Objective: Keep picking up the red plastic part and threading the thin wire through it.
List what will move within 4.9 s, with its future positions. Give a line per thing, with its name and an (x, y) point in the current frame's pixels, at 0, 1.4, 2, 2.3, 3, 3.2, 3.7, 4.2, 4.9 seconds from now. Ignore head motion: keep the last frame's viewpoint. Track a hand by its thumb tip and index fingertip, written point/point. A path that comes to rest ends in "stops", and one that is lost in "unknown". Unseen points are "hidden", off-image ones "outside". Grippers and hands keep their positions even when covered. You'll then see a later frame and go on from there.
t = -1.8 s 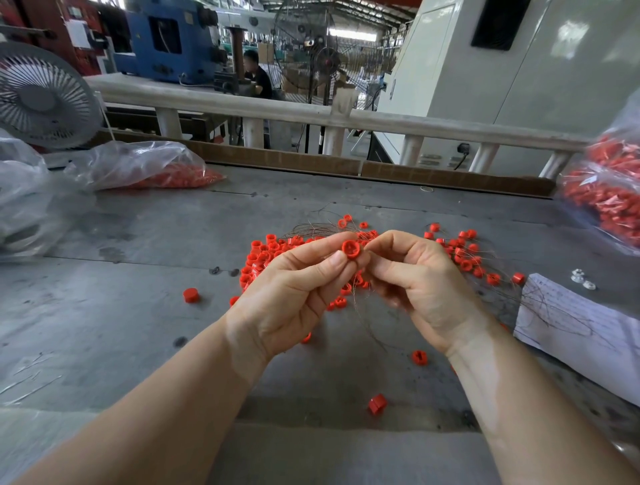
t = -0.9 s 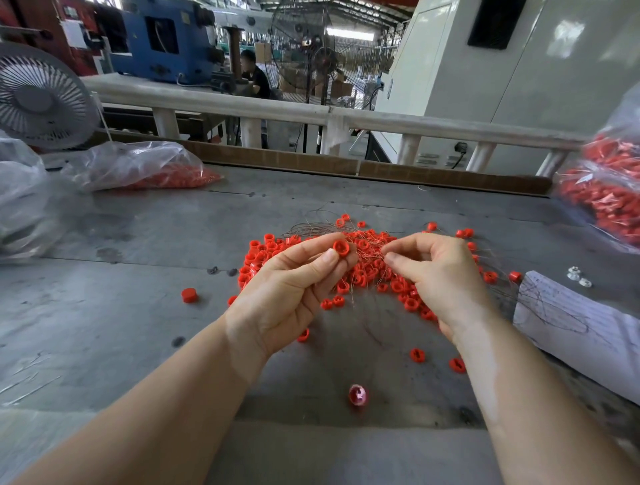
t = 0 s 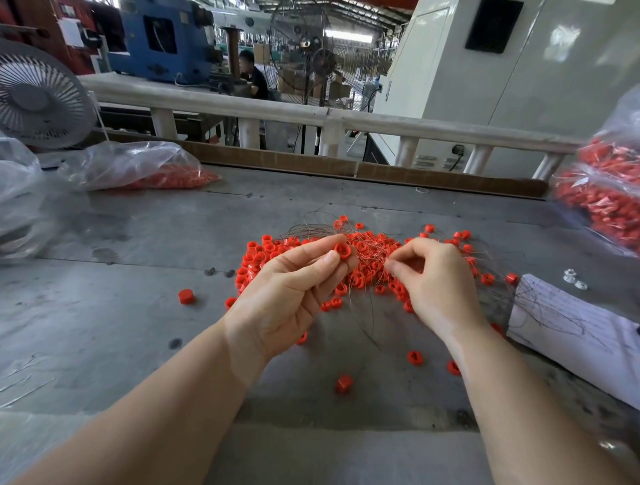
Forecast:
small red plastic insert: hidden (370, 244) (362, 248) (366, 240) (366, 241) (363, 243) (353, 248) stops
right hand: (384, 259)/(384, 264) (381, 241)/(375, 243) (356, 257)/(359, 249) (370, 248)/(364, 240) (373, 247)/(368, 241) (367, 251)/(365, 238) (353, 252)/(352, 249) (353, 254)/(350, 251) (353, 258)/(351, 257)

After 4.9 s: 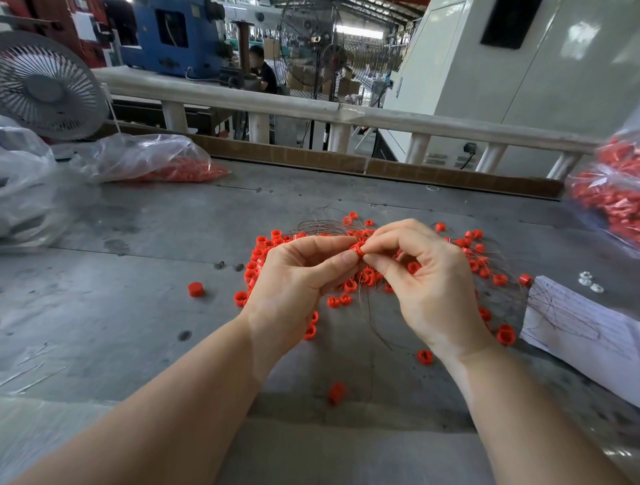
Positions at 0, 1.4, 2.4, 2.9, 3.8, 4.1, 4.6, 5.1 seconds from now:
small red plastic insert: (363, 247) (364, 244) (363, 246) (367, 245) hidden hidden hidden (379, 245)
left hand: (355, 259)/(362, 242) (359, 255)/(369, 236) (359, 256)/(368, 243) (354, 258)/(375, 246) (362, 256)/(365, 254) (356, 252)/(367, 244) (352, 250)/(364, 238) (347, 257)/(357, 244)
right hand: (364, 253)/(361, 252) (362, 247)/(364, 245) (364, 255)/(363, 248) (369, 251)/(371, 247) (358, 253)/(361, 255) (358, 252)/(360, 252) (354, 247)/(360, 248) (378, 241)/(383, 239)

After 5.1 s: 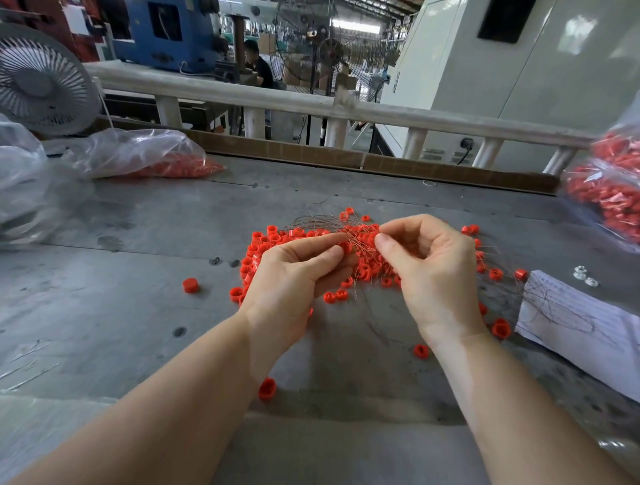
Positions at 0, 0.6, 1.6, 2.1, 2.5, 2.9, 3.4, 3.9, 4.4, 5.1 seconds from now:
red plastic cap: (344, 247) (342, 247) (341, 246) (341, 243) (332, 236) (339, 240) (348, 237) stops
small red plastic insert: (374, 239) (365, 292) stops
thin wire: (360, 291) (362, 292) (357, 285) (356, 281) (354, 261) (357, 267) (359, 277) stops
left hand: (342, 251)/(352, 238) (336, 250)/(347, 239) (337, 251)/(348, 239) (338, 248)/(349, 236) (330, 241)/(344, 231) (333, 242)/(344, 230) (344, 244)/(358, 231) (344, 249)/(360, 226) (344, 244)/(357, 228) (342, 250)/(359, 223)
right hand: (373, 235)/(378, 233) (376, 267)/(367, 266) (350, 261)/(350, 265) (349, 262)/(345, 252) (369, 243)/(366, 243) (374, 237)/(365, 236) (364, 244)/(360, 242) stops

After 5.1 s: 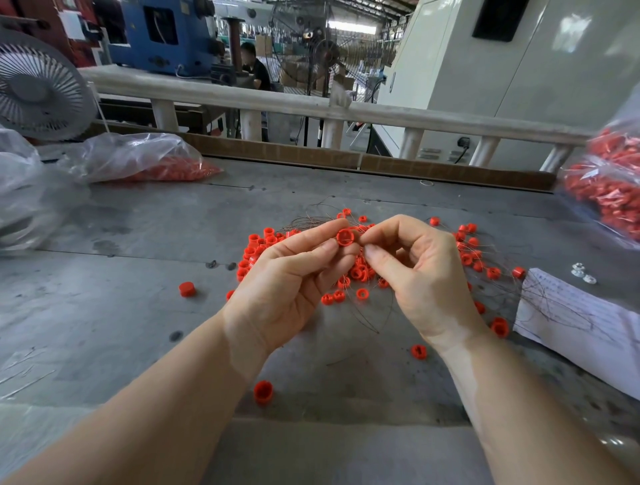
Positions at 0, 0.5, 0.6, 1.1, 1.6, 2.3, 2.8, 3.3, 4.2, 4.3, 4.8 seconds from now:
left hand: (338, 251)/(354, 224) (337, 247)/(354, 226) (336, 248)/(353, 227) (340, 251)/(355, 229) (343, 251)/(357, 230) (341, 245)/(351, 230) (342, 251)/(354, 238) (344, 257)/(353, 237) (344, 254)/(355, 233) (342, 253)/(355, 236) (340, 250)/(356, 230)
right hand: (357, 244)/(354, 244) (358, 243)/(354, 244) (359, 244)/(356, 244) (365, 236)/(365, 236) (371, 234)/(370, 235) (367, 235)/(366, 236) (365, 236)/(364, 237) (361, 241)/(358, 243) (359, 246)/(353, 250) stops

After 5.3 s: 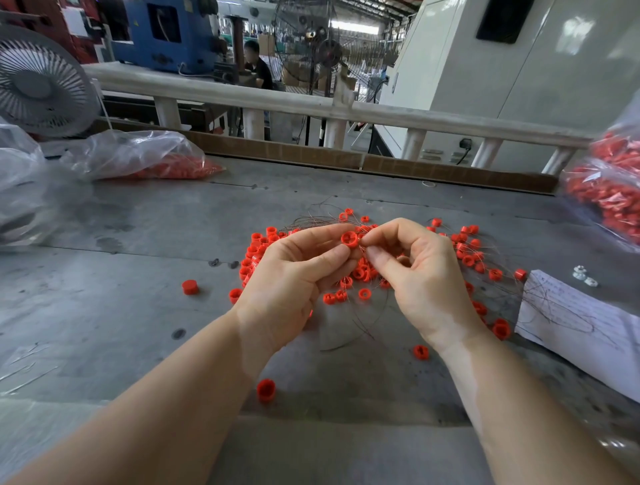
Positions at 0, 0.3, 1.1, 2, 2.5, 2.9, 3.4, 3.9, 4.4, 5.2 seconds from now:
right hand: (360, 246)/(357, 247) (359, 246)/(355, 248) (360, 246)/(357, 250) (360, 245)/(359, 243) (360, 246)/(365, 239) (367, 246)/(369, 239) (366, 247)/(368, 241) (358, 248)/(367, 243) (364, 251)/(364, 244) (361, 255)/(360, 247)

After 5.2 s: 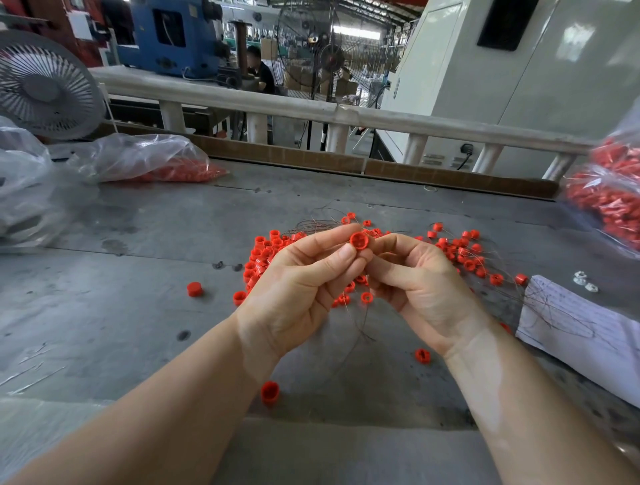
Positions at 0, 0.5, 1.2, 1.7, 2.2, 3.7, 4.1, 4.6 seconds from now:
red plastic cap: (359, 240) (346, 240) (354, 243) stops
small red plastic insert: (367, 297) (367, 298) (372, 242) (374, 237) (377, 238) (368, 240) (361, 244) (359, 244)
thin wire: (364, 291) (349, 292) (354, 295) (354, 296) (353, 296) (350, 295) stops
left hand: (353, 255)/(366, 229) (343, 253)/(352, 232) (351, 255)/(361, 237) (354, 257)/(364, 237) (353, 256)/(361, 238) (352, 255)/(360, 237) (352, 255)/(361, 239) (356, 255)/(363, 241)
right hand: (366, 260)/(365, 252) (363, 297)/(362, 293) (373, 253)/(373, 241) (377, 249)/(372, 238) (383, 242)/(380, 239) (365, 239)/(370, 244) (360, 245)/(364, 241) (363, 247)/(363, 250)

